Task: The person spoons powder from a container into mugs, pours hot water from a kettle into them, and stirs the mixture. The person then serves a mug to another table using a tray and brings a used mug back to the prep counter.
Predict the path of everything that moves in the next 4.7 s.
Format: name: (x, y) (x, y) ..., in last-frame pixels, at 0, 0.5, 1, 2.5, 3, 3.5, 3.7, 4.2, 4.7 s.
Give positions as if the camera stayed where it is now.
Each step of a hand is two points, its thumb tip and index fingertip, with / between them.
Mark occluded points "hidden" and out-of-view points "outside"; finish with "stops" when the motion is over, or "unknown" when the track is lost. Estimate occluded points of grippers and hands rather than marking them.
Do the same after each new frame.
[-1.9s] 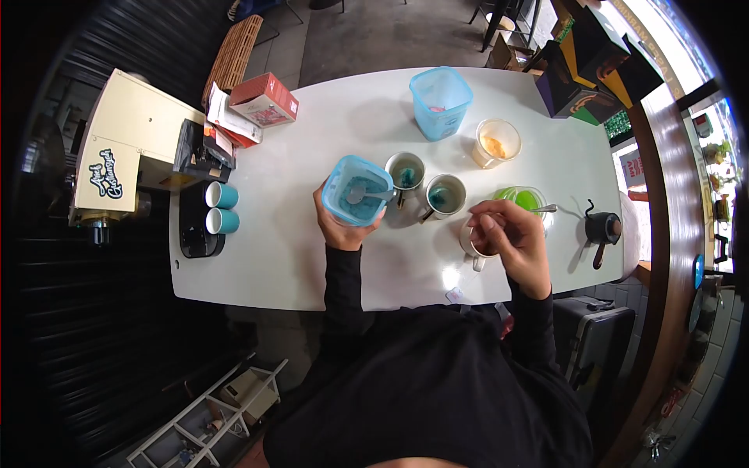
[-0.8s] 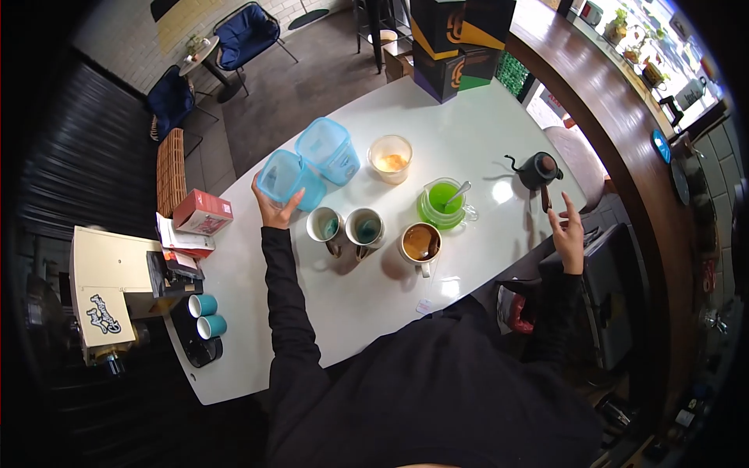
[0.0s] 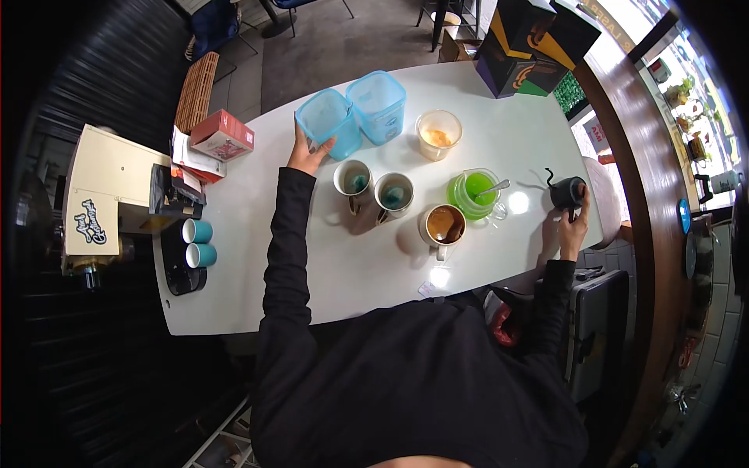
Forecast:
black gooseneck kettle: (566, 193) (578, 187) (513, 144) (451, 150) (452, 145) (458, 148) (457, 147) (465, 150) (463, 150)
left hand: (338, 141)/(303, 109) (338, 180)/(333, 159) (372, 190)/(344, 159) (372, 194)/(345, 165) unknown
right hand: (568, 210)/(587, 185) (581, 212)/(601, 182) (529, 182)/(538, 136) (472, 182)/(461, 134) (471, 178)/(462, 129) (477, 180)/(466, 131) (476, 182)/(465, 132) (482, 186)/(475, 135) (479, 186)/(472, 135)

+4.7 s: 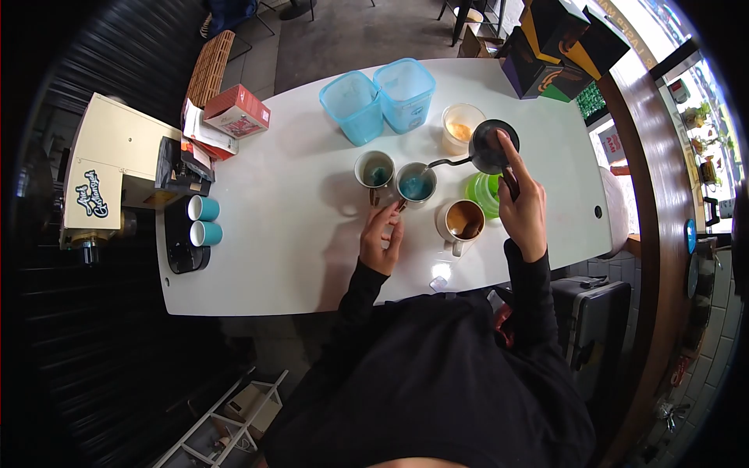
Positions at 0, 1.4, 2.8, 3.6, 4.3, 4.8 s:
black gooseneck kettle: (493, 146) (506, 160) (504, 157) (509, 149) (501, 161) (515, 162)
left hand: (402, 223)/(398, 205) (414, 217)/(410, 222) stops
right hand: (506, 184)/(505, 133) (518, 197)/(515, 146) (520, 192)/(508, 147) (524, 188)/(514, 140) (518, 195)/(505, 149) (530, 196)/(536, 146)

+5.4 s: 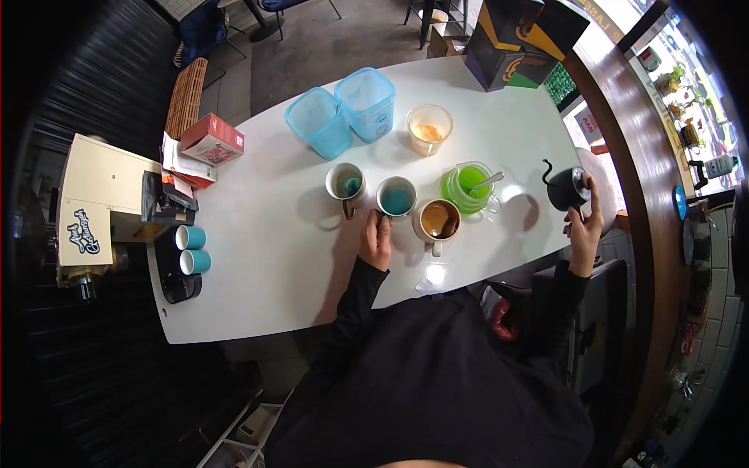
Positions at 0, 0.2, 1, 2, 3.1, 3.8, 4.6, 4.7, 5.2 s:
black gooseneck kettle: (568, 188) (568, 208) (551, 203) stops
metal stirring spoon: (487, 181) (487, 181) (487, 181) (483, 183) (474, 178) (399, 200) (401, 194) stops
right hand: (572, 214)/(589, 177) (570, 230)/(589, 199) (549, 217)/(574, 196) (497, 178)/(501, 176) (507, 188)/(503, 178) (410, 211)/(401, 203) (412, 197)/(409, 192) stops

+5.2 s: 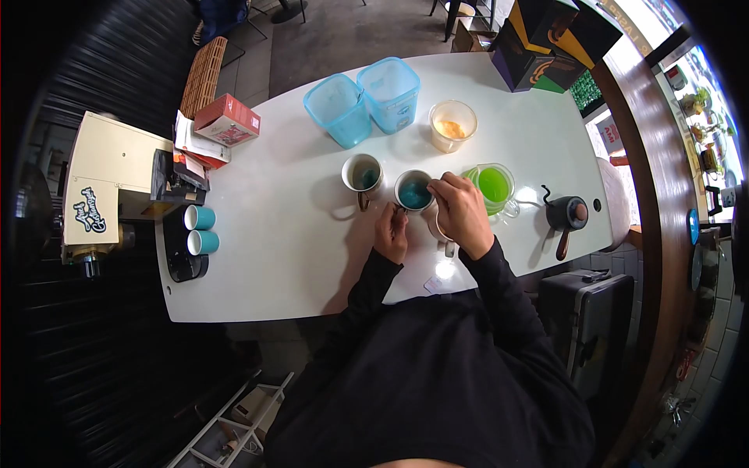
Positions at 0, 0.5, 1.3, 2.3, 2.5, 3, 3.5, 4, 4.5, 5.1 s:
right hand: (435, 193)/(432, 188) (432, 191)/(430, 187) (432, 207)/(423, 201) (431, 199)/(430, 198) (428, 193)/(426, 191) (431, 196)/(427, 193) (431, 193)/(431, 192) (436, 203)/(433, 196) (436, 199)/(438, 198) (437, 197)/(440, 196)

